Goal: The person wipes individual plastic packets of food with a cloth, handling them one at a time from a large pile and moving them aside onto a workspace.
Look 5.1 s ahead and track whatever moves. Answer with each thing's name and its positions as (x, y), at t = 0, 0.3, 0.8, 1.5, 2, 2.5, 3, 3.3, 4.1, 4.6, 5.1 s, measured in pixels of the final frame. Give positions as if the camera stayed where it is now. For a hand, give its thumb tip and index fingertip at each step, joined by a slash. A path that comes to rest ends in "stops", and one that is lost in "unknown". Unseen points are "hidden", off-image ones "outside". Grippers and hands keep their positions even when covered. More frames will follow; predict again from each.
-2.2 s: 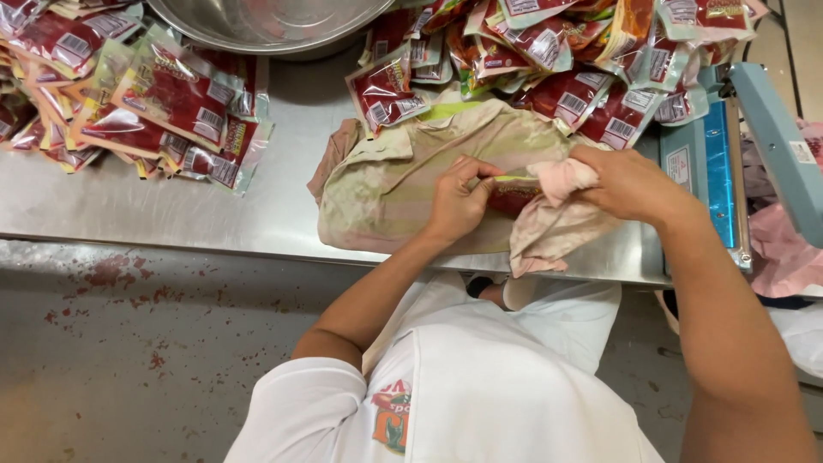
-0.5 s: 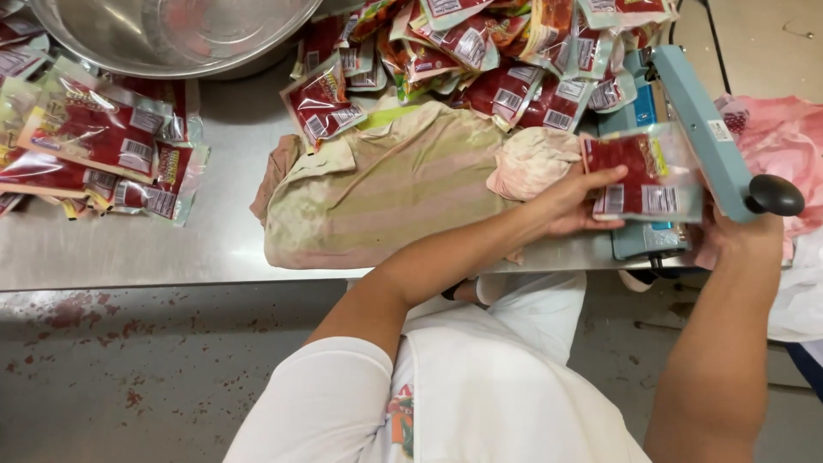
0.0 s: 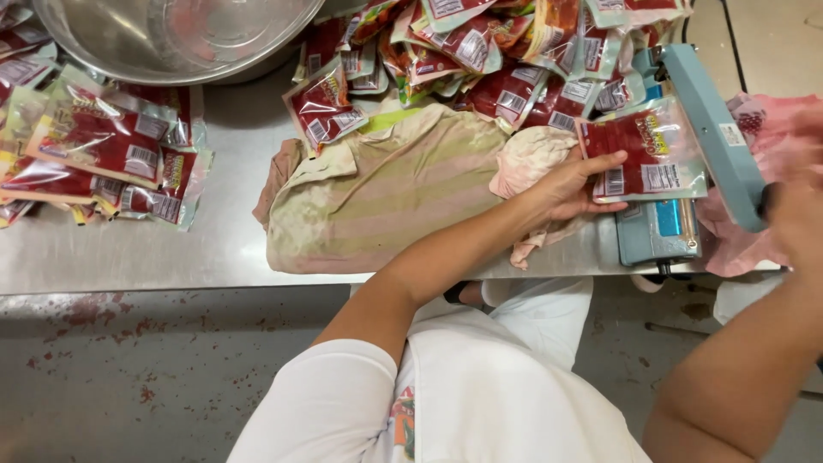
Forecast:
red plastic food packet: (639, 157) (633, 151) (633, 154) (637, 160) (632, 155) (631, 155) (636, 156) (629, 163) (460, 192) (440, 204) (460, 186)
pale pink wiping cloth: (534, 163) (534, 163) (534, 163) (534, 163) (534, 163) (534, 163) (534, 163) (539, 163) (552, 161) (467, 192) (467, 223)
blue heat sealer lever with black knob: (718, 135) (695, 142) (694, 138) (701, 140) (695, 139) (696, 136) (702, 134) (723, 125) (695, 123) stops
left hand: (623, 160)/(612, 148) (622, 157)/(608, 147) (617, 165)/(609, 148) (611, 178)/(608, 149) (611, 180)/(608, 151) (612, 178)/(607, 150) (618, 171)/(607, 148) (601, 169)/(597, 143) (403, 199)/(396, 205) stops
right hand: (754, 145)/(770, 130) (727, 210)/(737, 183) (727, 217)/(729, 198) (745, 208)/(751, 181) (726, 221)/(735, 195) (732, 215)/(737, 198) (749, 201)/(767, 174) (795, 145)/(803, 173) (565, 143)/(572, 124) (438, 174)/(434, 166) (456, 249)/(439, 221)

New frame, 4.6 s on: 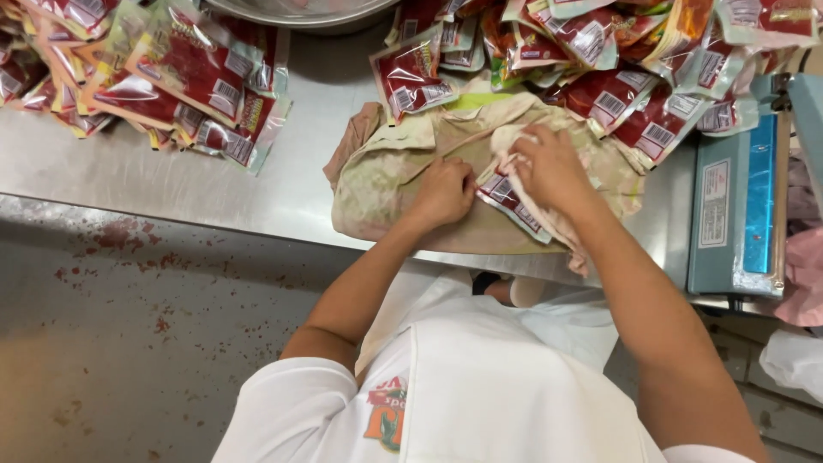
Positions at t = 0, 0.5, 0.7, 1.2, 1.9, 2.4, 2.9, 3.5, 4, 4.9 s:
red plastic food packet: (512, 199) (537, 185) (537, 194) (549, 169) (540, 178) (537, 181) (531, 171) stops
pale pink wiping cloth: (536, 193) (533, 223) (585, 223) (558, 211) (549, 226) (622, 206) (598, 211) (624, 238) (626, 240) (641, 248)
left hand: (472, 189)/(469, 190) (473, 187)/(470, 189) (476, 189)/(472, 191) (474, 190)/(471, 191) (474, 185)/(472, 192) (475, 171)/(472, 180) (551, 240)/(547, 210) (546, 214)/(543, 198) (542, 218)/(540, 200) (537, 218)/(535, 213)
right hand: (517, 169)/(514, 160) (522, 248)/(512, 216) (575, 247)/(567, 215) (507, 205)/(490, 178) (549, 247)/(526, 219) (625, 232)/(620, 206) (599, 236)/(583, 202) (587, 242)/(594, 214) (589, 244)/(595, 215) (603, 231)/(613, 201)

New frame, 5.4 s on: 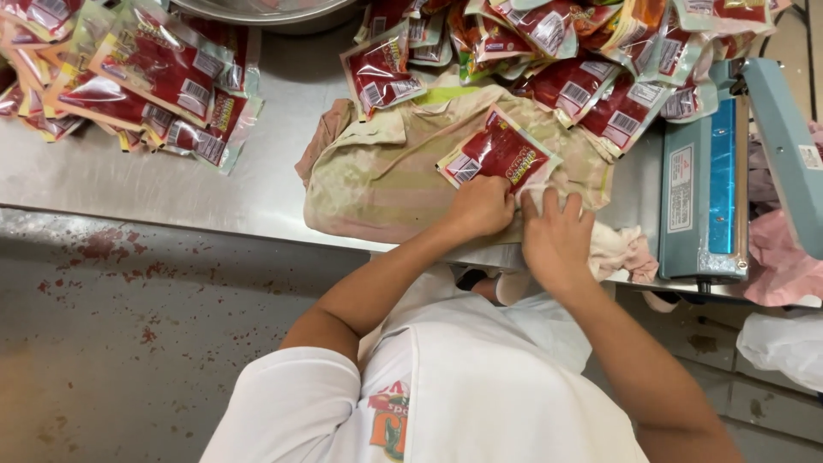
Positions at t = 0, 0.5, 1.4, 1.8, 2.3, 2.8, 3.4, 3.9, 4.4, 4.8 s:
red plastic food packet: (499, 156) (494, 155) (497, 167) (497, 167) (504, 151) (494, 163) (494, 166) (331, 80) (295, 79) (295, 79)
pale pink wiping cloth: (602, 242) (609, 220) (598, 244) (581, 233) (540, 208) (549, 201) (566, 207) (568, 205) (565, 207) (578, 210)
left hand: (511, 193)/(503, 200) (510, 196)/(503, 201) (490, 233)/(488, 236) (468, 208)/(477, 198) (440, 169)/(436, 173) (443, 170)/(436, 179) (442, 166)/(437, 173) (263, 96)/(253, 94) (335, 135)/(324, 109) (489, 202)/(489, 152)
right hand: (537, 216)/(528, 193) (551, 193)/(541, 179) (532, 227)/(518, 210) (570, 192)/(560, 174) (467, 175)/(458, 155) (554, 148)/(555, 131) (549, 226)/(542, 201) (557, 229)/(547, 202) (558, 232)/(545, 201) (564, 233)/(564, 199)

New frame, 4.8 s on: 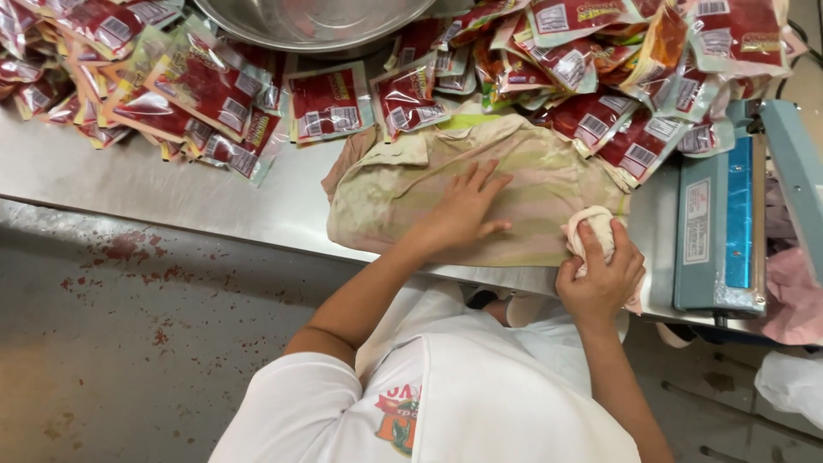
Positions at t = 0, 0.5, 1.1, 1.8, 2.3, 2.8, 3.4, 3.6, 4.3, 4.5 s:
pale pink wiping cloth: (593, 238) (590, 239) (612, 245) (611, 248) (608, 247) (611, 247) (617, 256) (614, 255) (611, 247) (599, 245)
green and beige striped cloth: (482, 190) (486, 196) (492, 204) (508, 205) (510, 200) (504, 197) (603, 151) (541, 232) (531, 188) (530, 191)
left hand: (505, 226)/(507, 178) (389, 197)/(354, 171) (387, 154)/(399, 162) (549, 214)/(546, 163) (547, 220)/(544, 178) (506, 258)/(521, 217) (569, 181)/(592, 164) (529, 228)/(552, 207) (552, 228)/(551, 181) (553, 228)/(553, 181)
right hand: (578, 260)/(579, 227) (576, 258)/(575, 227) (599, 260)/(612, 235) (603, 260)/(629, 241) (595, 259)/(612, 234) (604, 261)/(626, 239) (616, 266)/(648, 248) (616, 266)/(646, 246) (600, 262)/(622, 235) (585, 261)/(594, 231)

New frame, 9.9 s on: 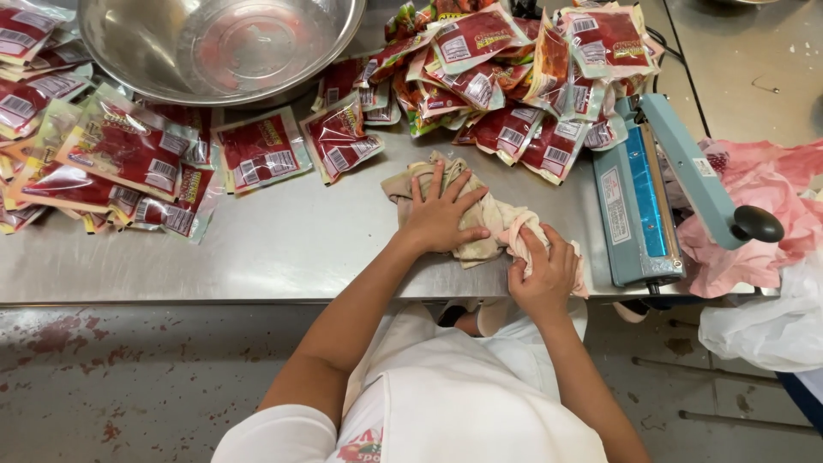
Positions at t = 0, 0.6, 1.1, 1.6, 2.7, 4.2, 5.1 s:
pale pink wiping cloth: (532, 240) (532, 242) (532, 241) (532, 240) (585, 242) (500, 202) (479, 194)
green and beige striped cloth: (451, 210) (450, 210) (450, 209) (452, 204) (483, 199) (457, 226) (444, 198)
left hand: (492, 233)/(483, 191) (491, 234)/(483, 191) (486, 236)/(485, 193) (464, 220)/(486, 198) (440, 177)/(451, 150) (491, 149)/(509, 141) (457, 274)/(446, 221)
right hand: (522, 260)/(523, 231) (522, 260)/(523, 230) (521, 261)/(522, 231) (522, 261)/(523, 231) (611, 237)/(634, 205) (469, 214)/(492, 173) (464, 218)/(480, 176)

